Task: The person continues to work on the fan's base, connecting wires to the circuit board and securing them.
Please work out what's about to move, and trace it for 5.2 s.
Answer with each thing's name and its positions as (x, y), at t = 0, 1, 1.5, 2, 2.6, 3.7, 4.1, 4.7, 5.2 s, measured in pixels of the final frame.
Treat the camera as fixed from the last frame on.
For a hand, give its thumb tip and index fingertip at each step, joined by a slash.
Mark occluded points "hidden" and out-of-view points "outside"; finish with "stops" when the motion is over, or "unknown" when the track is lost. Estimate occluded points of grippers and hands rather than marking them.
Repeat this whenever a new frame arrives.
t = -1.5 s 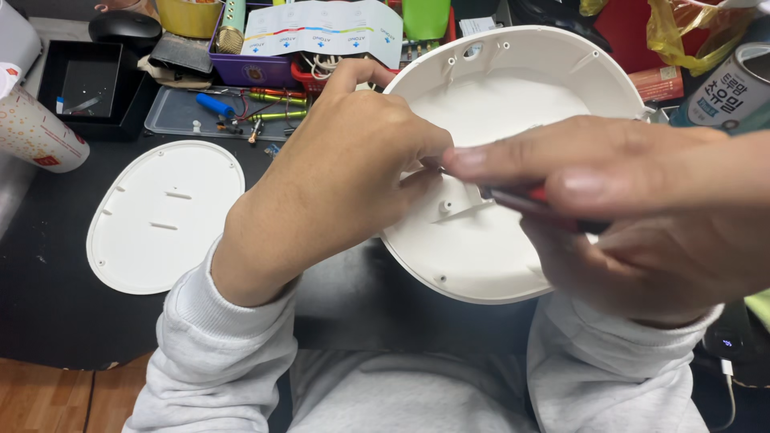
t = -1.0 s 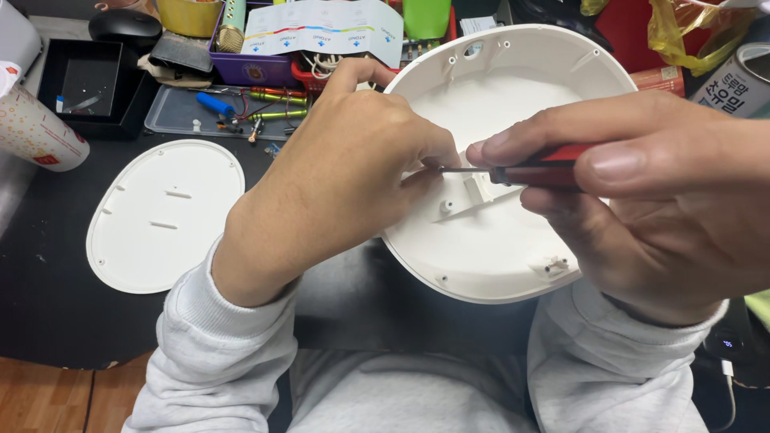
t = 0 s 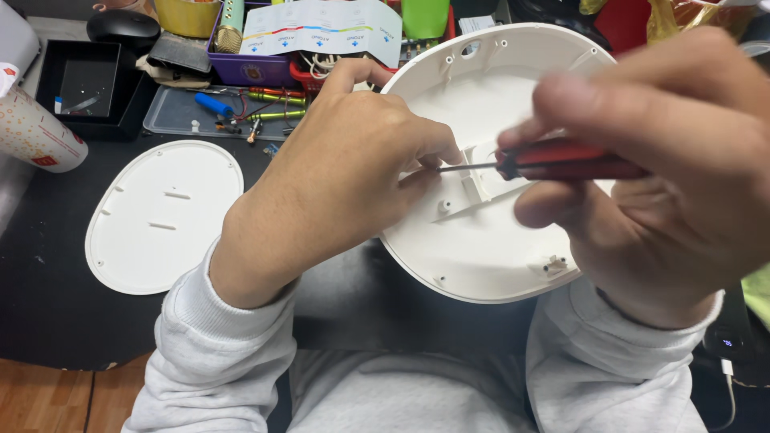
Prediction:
red and black screwdriver: (547, 160) (536, 162) (538, 198) (526, 172) (550, 184) (553, 130) (544, 169) (536, 150) (541, 163)
left hand: (431, 172)/(450, 176) (427, 168)/(445, 174) (427, 170)/(451, 171) (427, 170)/(449, 175) (429, 170)/(450, 173) (428, 171)/(447, 174) (428, 168)/(451, 174) (426, 170)/(453, 174) (413, 170)/(450, 167)
right hand: (531, 193)/(571, 90) (555, 212)/(547, 106) (494, 213)/(527, 173) (581, 181)/(555, 126) (510, 200)/(582, 150) (509, 150)/(582, 60) (507, 162)/(565, 131) (537, 153)/(552, 63) (540, 162)/(568, 119)

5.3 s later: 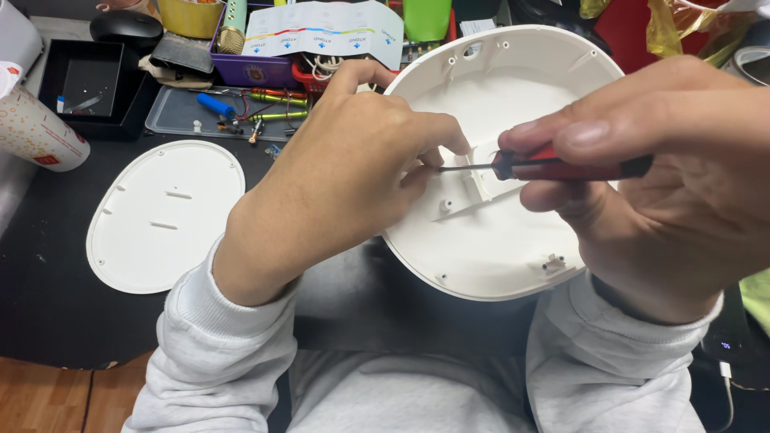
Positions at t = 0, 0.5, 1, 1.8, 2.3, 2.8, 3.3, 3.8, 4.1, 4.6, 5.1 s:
red and black screwdriver: (547, 164) (561, 153) (571, 133) (575, 118) (601, 103) (613, 101) (613, 102) (610, 103) (610, 103) (613, 102) (619, 101)
left hand: (417, 169)/(455, 166) (415, 168)/(453, 160) (422, 169)/(461, 141) (328, 110)/(334, 108) (332, 124)/(341, 120) (329, 132)/(339, 130) (331, 131)/(335, 124) (320, 123)/(333, 121) (323, 124)/(334, 117) (328, 121)/(339, 114) (319, 29)/(315, 27)
right hand: (528, 166)/(571, 129) (511, 176)/(607, 119) (523, 152)/(627, 80) (539, 135)/(628, 53) (588, 117)/(648, 55) (606, 120)/(693, 33) (612, 129)/(685, 35) (593, 125)/(669, 45) (596, 122)/(665, 49) (599, 121)/(681, 40) (601, 120)/(699, 36)

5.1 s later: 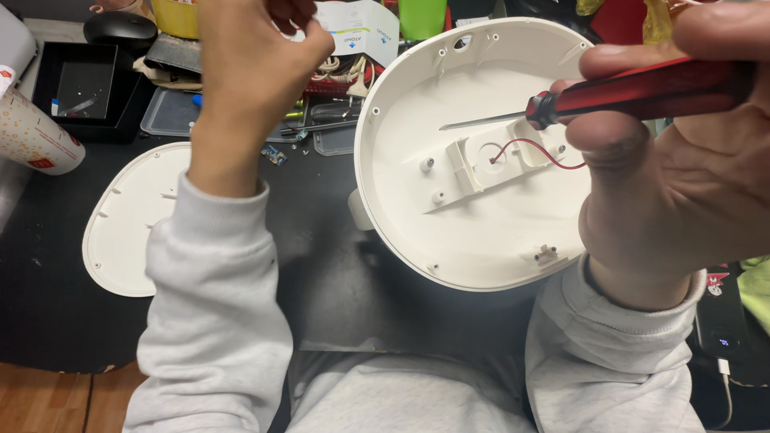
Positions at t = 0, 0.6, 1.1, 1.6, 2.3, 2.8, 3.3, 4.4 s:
red and black screwdriver: (610, 97) (685, 71) (675, 74) (673, 76) (673, 76) (697, 110) (609, 143) (556, 159)
left hand: (311, 29)/(307, 26) (427, 178)/(464, 156) (403, 178)/(459, 176) (404, 181)/(458, 178) (411, 197)/(468, 180) (423, 191)/(447, 174) (421, 195)/(458, 154) (420, 195)/(461, 146)
right hand: (592, 118)/(690, 31) (734, 75)/(674, 93) (727, 73)/(680, 65) (716, 84)/(673, 96) (726, 84)/(693, 44) (763, 137)/(695, 136) (640, 185)/(692, 11) (533, 189)/(618, 104)

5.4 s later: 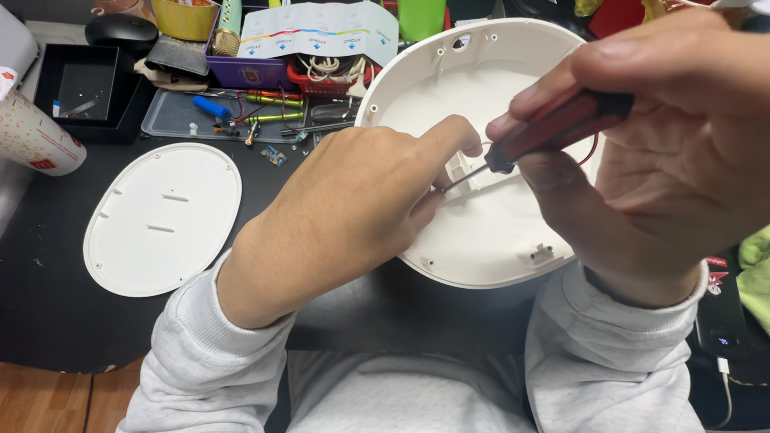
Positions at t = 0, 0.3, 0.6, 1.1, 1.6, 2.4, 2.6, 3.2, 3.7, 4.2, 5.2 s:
red and black screwdriver: (544, 132) (541, 135) (537, 120) (537, 132) (536, 137) (538, 135) (543, 146) (553, 145) (542, 152) (544, 165) (550, 164)
left hand: (425, 192)/(455, 149) (428, 194)/(454, 149) (425, 193)/(463, 140) (421, 191)/(465, 136) (424, 194)/(484, 115) (424, 192)/(451, 155) (425, 192)/(455, 156) (422, 193)/(454, 155) (422, 192)/(460, 148) (426, 194)/(458, 144) (424, 192)/(445, 154)
right hand: (526, 133)/(606, 51) (529, 132)/(611, 75) (513, 131)/(599, 54) (525, 139)/(620, 52) (522, 147)/(603, 65) (521, 135)/(619, 85) (508, 162)/(627, 87) (535, 141)/(617, 73) (513, 143)/(585, 98) (582, 171)/(632, 108) (584, 150)/(566, 98)

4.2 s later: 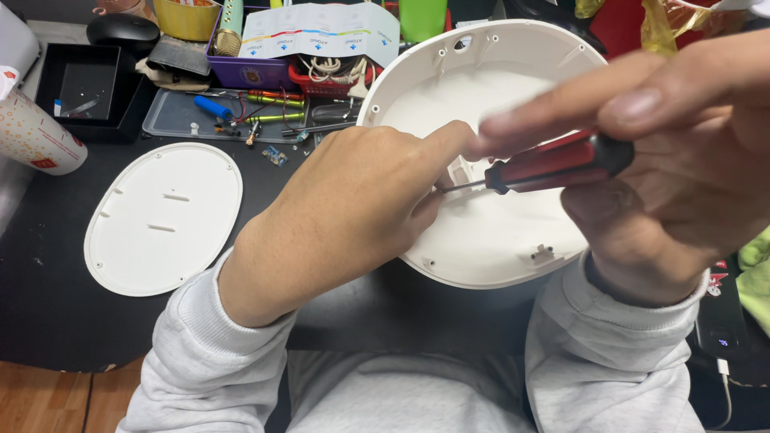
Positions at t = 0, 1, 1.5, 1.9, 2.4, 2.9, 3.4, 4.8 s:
red and black screwdriver: (544, 165) (551, 165) (539, 145) (548, 143) (539, 136) (536, 157) (544, 155) (532, 152)
left hand: (427, 194)/(458, 145) (424, 192)/(446, 155) (423, 193)/(451, 153) (425, 193)/(455, 157) (424, 194)/(448, 153) (422, 193)/(453, 153) (424, 191)/(456, 154) (424, 190)/(465, 145)
right hand: (582, 171)/(632, 109) (584, 151)/(566, 99) (573, 156)/(571, 73) (513, 156)/(633, 79) (527, 132)/(589, 57) (545, 142)/(565, 95) (490, 169)/(568, 114) (503, 155)/(579, 93)

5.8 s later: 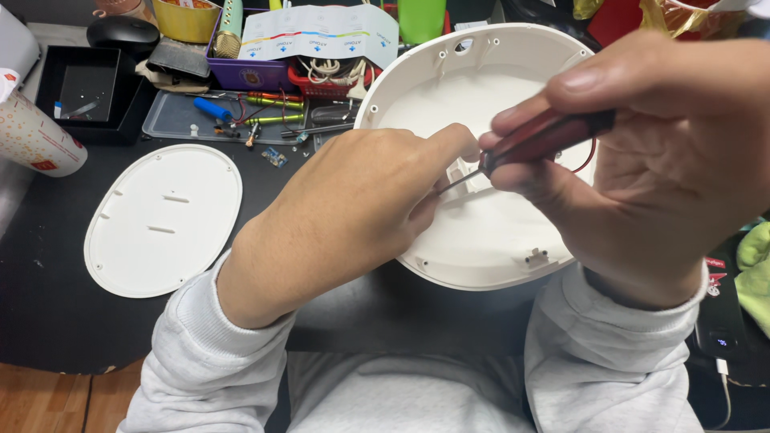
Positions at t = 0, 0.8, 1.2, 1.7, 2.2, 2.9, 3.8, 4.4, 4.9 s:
red and black screwdriver: (534, 141) (527, 177) (535, 181) (527, 153) (546, 170) (543, 174) (539, 168) (555, 147) (561, 127)
left hand: (425, 194)/(449, 159) (414, 190)/(439, 162) (421, 192)/(453, 159) (429, 191)/(507, 102) (421, 185)/(455, 155) (417, 185)/(454, 152) (412, 186)/(453, 149) (417, 185)/(456, 147) (421, 190)/(453, 142)
right hand: (491, 157)/(582, 76) (512, 154)/(541, 145) (478, 197)/(573, 133) (516, 155)/(538, 71) (483, 175)/(591, 124) (493, 198)/(583, 130) (492, 189)/(581, 116) (494, 152)/(603, 103) (505, 142)/(598, 77)

